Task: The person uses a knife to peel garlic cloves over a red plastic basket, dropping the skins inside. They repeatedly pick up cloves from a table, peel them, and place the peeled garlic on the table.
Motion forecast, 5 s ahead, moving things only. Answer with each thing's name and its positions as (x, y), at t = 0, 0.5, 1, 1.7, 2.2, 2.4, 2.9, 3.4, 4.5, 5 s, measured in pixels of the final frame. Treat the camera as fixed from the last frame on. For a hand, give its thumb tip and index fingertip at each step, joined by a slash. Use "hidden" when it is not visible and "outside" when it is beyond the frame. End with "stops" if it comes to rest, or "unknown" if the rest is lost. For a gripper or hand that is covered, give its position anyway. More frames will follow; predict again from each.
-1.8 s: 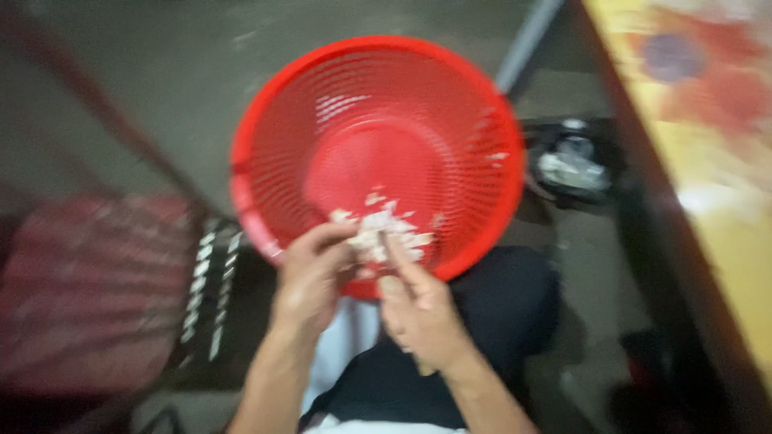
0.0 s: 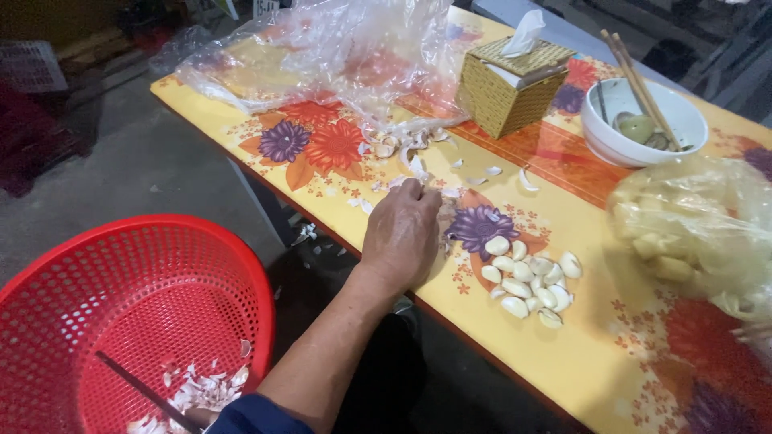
slender garlic clove: hidden (417, 185) (268, 304) outside outside outside outside outside outside outside
left hand: (432, 217)/(429, 214) (421, 219)/(420, 215) (262, 304)/(275, 296) outside outside outside outside outside outside outside

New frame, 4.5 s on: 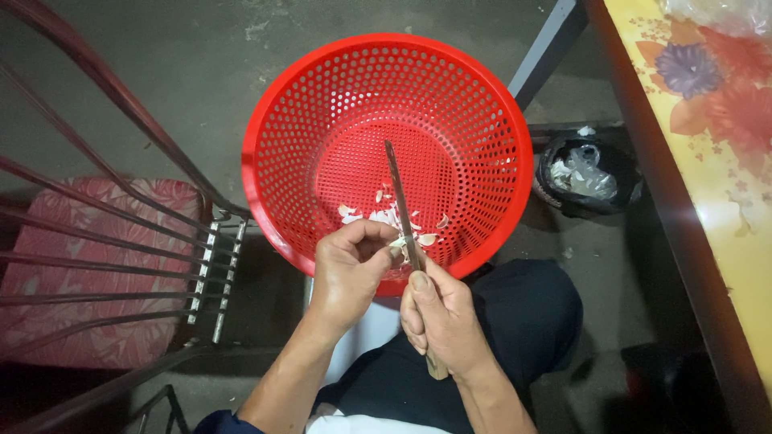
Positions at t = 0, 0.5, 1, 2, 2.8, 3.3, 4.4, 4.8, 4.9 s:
wooden-handled knife: (414, 258) (409, 259) (419, 257) (426, 254) (436, 250) (411, 260) (417, 256) stops
right hand: (411, 276)/(392, 244) (406, 277)/(394, 239) (416, 271)/(400, 241) (426, 265)/(410, 282) (432, 265)/(439, 220) (412, 277)/(400, 236) (415, 277)/(396, 246) (421, 274)/(402, 272) (421, 273)/(400, 260)

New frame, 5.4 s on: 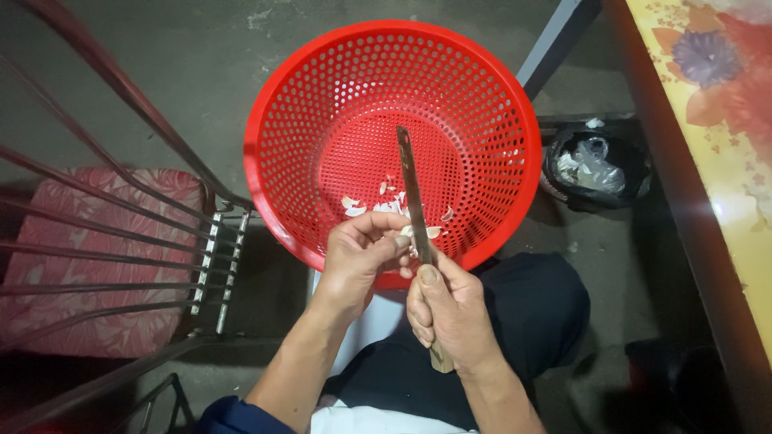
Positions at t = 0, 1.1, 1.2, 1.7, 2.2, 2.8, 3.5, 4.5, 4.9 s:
slender garlic clove: (407, 233) (393, 228) (394, 229) (396, 234) (395, 234) (401, 243) (395, 243) (392, 242) (383, 228)
left hand: (409, 236)/(409, 227) (396, 230)/(392, 220) (395, 231)/(395, 216) (398, 236)/(399, 224) (394, 234)/(394, 227) (406, 252)/(399, 237) (396, 246)/(393, 238) (403, 246)/(391, 236) (388, 236)/(387, 228)
right hand: (420, 267)/(400, 256) (408, 274)/(401, 229) (409, 276)/(401, 228) (404, 275)/(399, 228) (414, 272)/(395, 244) (417, 276)/(398, 240) (408, 276)/(392, 243) (409, 273)/(399, 234) (415, 270)/(420, 219)

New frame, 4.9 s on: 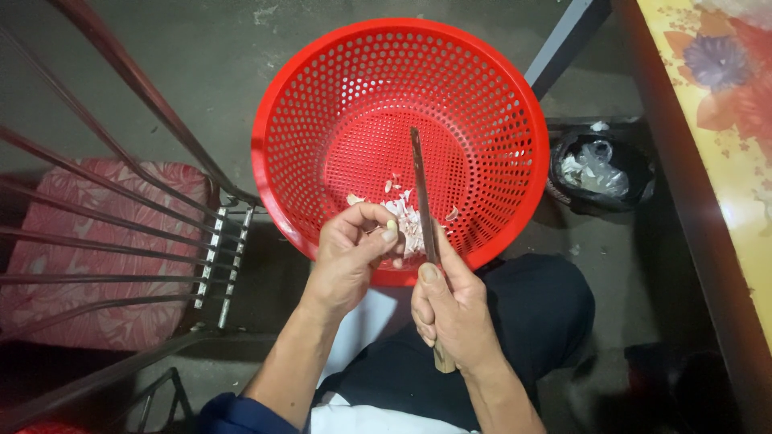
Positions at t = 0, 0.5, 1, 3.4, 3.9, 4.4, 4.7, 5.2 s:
wooden-handled knife: (429, 250) (421, 254) (418, 254) hidden hidden hidden hidden (413, 241)
slender garlic clove: (392, 225) (399, 239) (400, 231) hidden hidden hidden hidden hidden
plump garlic clove: hidden hidden hidden outside outside outside (529, 192) (387, 224)
left hand: (397, 233)/(396, 225) (405, 241)/(399, 228) (400, 232)/(402, 221) outside outside outside (526, 198)/(539, 175) (388, 227)/(391, 213)
right hand: (423, 268)/(428, 217) (417, 278)/(410, 231) (414, 279)/(406, 229) unknown

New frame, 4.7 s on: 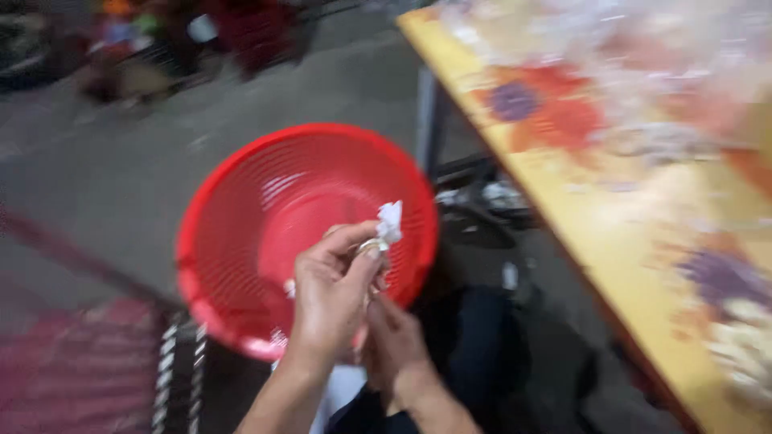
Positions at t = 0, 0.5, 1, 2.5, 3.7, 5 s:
wooden-handled knife: hidden (316, 309) (321, 317) (336, 306) (350, 296) (350, 297)
plump garlic clove: (375, 246) (298, 299) (307, 308) (314, 308) (312, 305) (286, 308)
left hand: (382, 249)/(387, 229) (303, 301)/(303, 288) (312, 311)/(309, 309) (322, 310)/(318, 306) (313, 308)/(316, 290) (289, 313)/(295, 294)
right hand: (365, 307)/(362, 312) (315, 323)/(302, 297) (319, 334)/(319, 292) (335, 314)/(329, 332) (350, 302)/(352, 335) (343, 312)/(353, 268)

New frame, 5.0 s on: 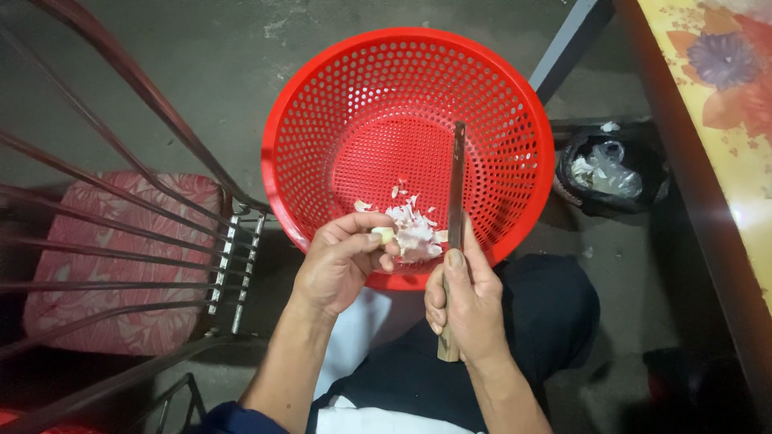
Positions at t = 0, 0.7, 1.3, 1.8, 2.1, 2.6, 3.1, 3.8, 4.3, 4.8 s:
wooden-handled knife: (455, 241) (423, 252) (423, 251) (430, 248) (438, 242) (428, 208) (430, 213) (429, 213) (417, 210) (444, 211)
plump garlic clove: (384, 235) (405, 244) (404, 242) (400, 243) (408, 254) (397, 245) (398, 246) (399, 247) (409, 248) (414, 243)
left hand: (382, 240)/(390, 222) (410, 249)/(408, 234) (405, 247)/(405, 230) (397, 253)/(413, 232) (411, 255)/(423, 244) (405, 250)/(410, 225) (409, 252)/(417, 222) (393, 253)/(407, 232) (401, 249)/(409, 235) (406, 250)/(413, 232)
right hand: (448, 255)/(462, 210) (423, 271)/(412, 229) (422, 274)/(410, 232) (426, 270)/(415, 230) (419, 268)/(421, 226) (402, 243)/(431, 185) (412, 248)/(428, 193) (407, 258)/(433, 200) (421, 256)/(429, 200) (419, 247)/(443, 196)

